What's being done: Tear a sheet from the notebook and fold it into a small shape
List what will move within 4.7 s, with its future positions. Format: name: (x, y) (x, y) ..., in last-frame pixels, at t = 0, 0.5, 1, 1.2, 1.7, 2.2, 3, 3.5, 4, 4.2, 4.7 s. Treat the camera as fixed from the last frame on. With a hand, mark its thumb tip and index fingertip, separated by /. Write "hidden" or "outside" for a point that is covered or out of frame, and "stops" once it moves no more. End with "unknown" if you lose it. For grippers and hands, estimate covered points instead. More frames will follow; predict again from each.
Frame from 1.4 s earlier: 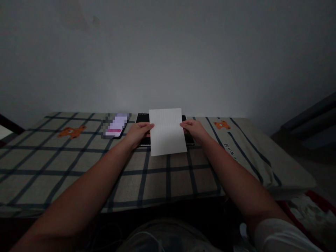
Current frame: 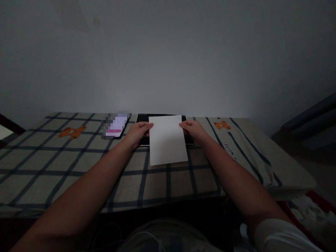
white lined paper sheet: (167, 139) (167, 141) (166, 142) (167, 138) (166, 134) (165, 129) (169, 122) (168, 115) (168, 115) (165, 119) (166, 127)
left hand: (155, 124)/(153, 126) (151, 122)/(150, 122) (149, 121)/(148, 122) (151, 122)/(150, 123) (151, 122)/(149, 123) (153, 123)/(150, 126) stops

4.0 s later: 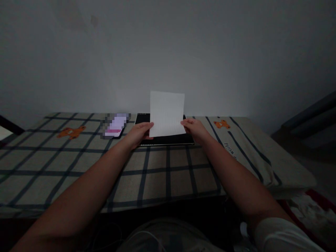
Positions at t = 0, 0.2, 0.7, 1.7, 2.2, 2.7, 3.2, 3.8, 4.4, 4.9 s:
white lined paper sheet: (167, 114) (164, 118) (166, 127) (168, 138) stops
left hand: (154, 124)/(155, 126) (152, 123)/(152, 123) (153, 124)/(153, 125) (158, 135)/(157, 123) (159, 136)/(158, 127) (162, 136)/(158, 124) (157, 136)/(159, 129) (155, 146)/(158, 133) (159, 139)/(158, 133) (158, 151)/(158, 133)
right hand: (180, 122)/(181, 125) (178, 125)/(179, 126) (178, 124)/(180, 126) (179, 129)/(180, 130) (174, 134)/(172, 128) stops

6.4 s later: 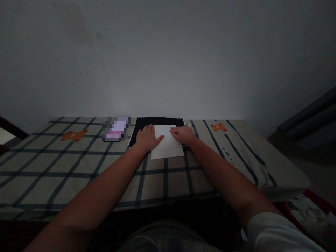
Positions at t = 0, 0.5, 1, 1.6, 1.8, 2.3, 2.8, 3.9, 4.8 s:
white lined paper sheet: (167, 141) (166, 141) (167, 140) (166, 141) (166, 141) (166, 141) (169, 139) (163, 141) (162, 160)
left hand: (164, 135)/(154, 126) (160, 135)/(154, 127) (160, 133)/(153, 125) (158, 135)/(155, 127) (158, 135)/(155, 128) (158, 135)/(155, 128) (161, 131)/(161, 130) (153, 123)/(160, 128) (164, 133)/(165, 134)
right hand: (171, 131)/(170, 129) (173, 133)/(172, 125) (173, 133)/(174, 120) (174, 132)/(172, 120) (173, 133)/(173, 123) (175, 130)/(174, 120) (175, 122)/(176, 112) (174, 127)/(171, 124) (169, 133)/(169, 136)

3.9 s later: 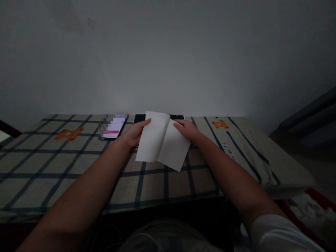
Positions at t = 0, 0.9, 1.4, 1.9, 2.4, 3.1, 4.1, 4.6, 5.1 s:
white lined paper sheet: (163, 139) (163, 159) (162, 158) (165, 154) (166, 155) (169, 157) (166, 153) (166, 151) (159, 143)
left hand: (152, 120)/(159, 126) (164, 131)/(165, 132) (163, 130)/(163, 132) (159, 124)/(160, 125) (158, 119)/(161, 129) (163, 129)/(162, 132) (159, 128)/(159, 129) (160, 128)/(159, 129) (150, 121)/(150, 122)
right hand: (174, 125)/(171, 122) (170, 131)/(169, 134) (169, 131)/(167, 132) (167, 125)/(165, 127) (166, 134)/(169, 136) (166, 131)/(166, 133) (172, 133)/(171, 134) (173, 134)/(173, 135) (179, 131)/(179, 132)

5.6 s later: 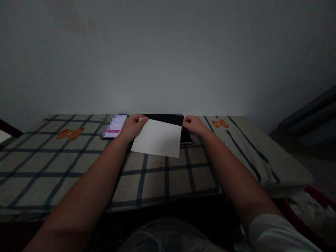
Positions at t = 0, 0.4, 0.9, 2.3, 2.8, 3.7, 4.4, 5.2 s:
white lined paper sheet: (159, 138) (167, 144) (170, 146) (169, 142) (170, 137) (167, 133) (167, 138) (167, 133)
left hand: (148, 119)/(148, 120) (158, 125)/(158, 126) (157, 131)/(157, 131) (150, 127)/(152, 126) (155, 125)/(156, 127) (156, 128)/(157, 125) (153, 120)/(157, 122) (152, 119)/(152, 120)
right hand: (184, 124)/(184, 126) (169, 129)/(167, 131) (168, 131)/(167, 132) (172, 128)/(170, 130) (176, 123)/(174, 126) (159, 153)/(160, 144) (163, 132)/(170, 134) (173, 117)/(177, 123)

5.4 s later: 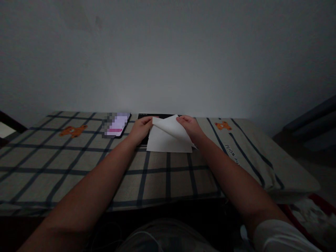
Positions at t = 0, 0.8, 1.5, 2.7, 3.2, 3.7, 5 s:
left hand: (157, 120)/(158, 119) (150, 120)/(152, 124) (152, 121)/(154, 124) unknown
right hand: (176, 118)/(177, 123) (180, 116)/(183, 122) (182, 119)/(182, 124) (183, 114)/(187, 120) (184, 113)/(187, 119) (182, 117)/(184, 120) (185, 118)/(186, 120)

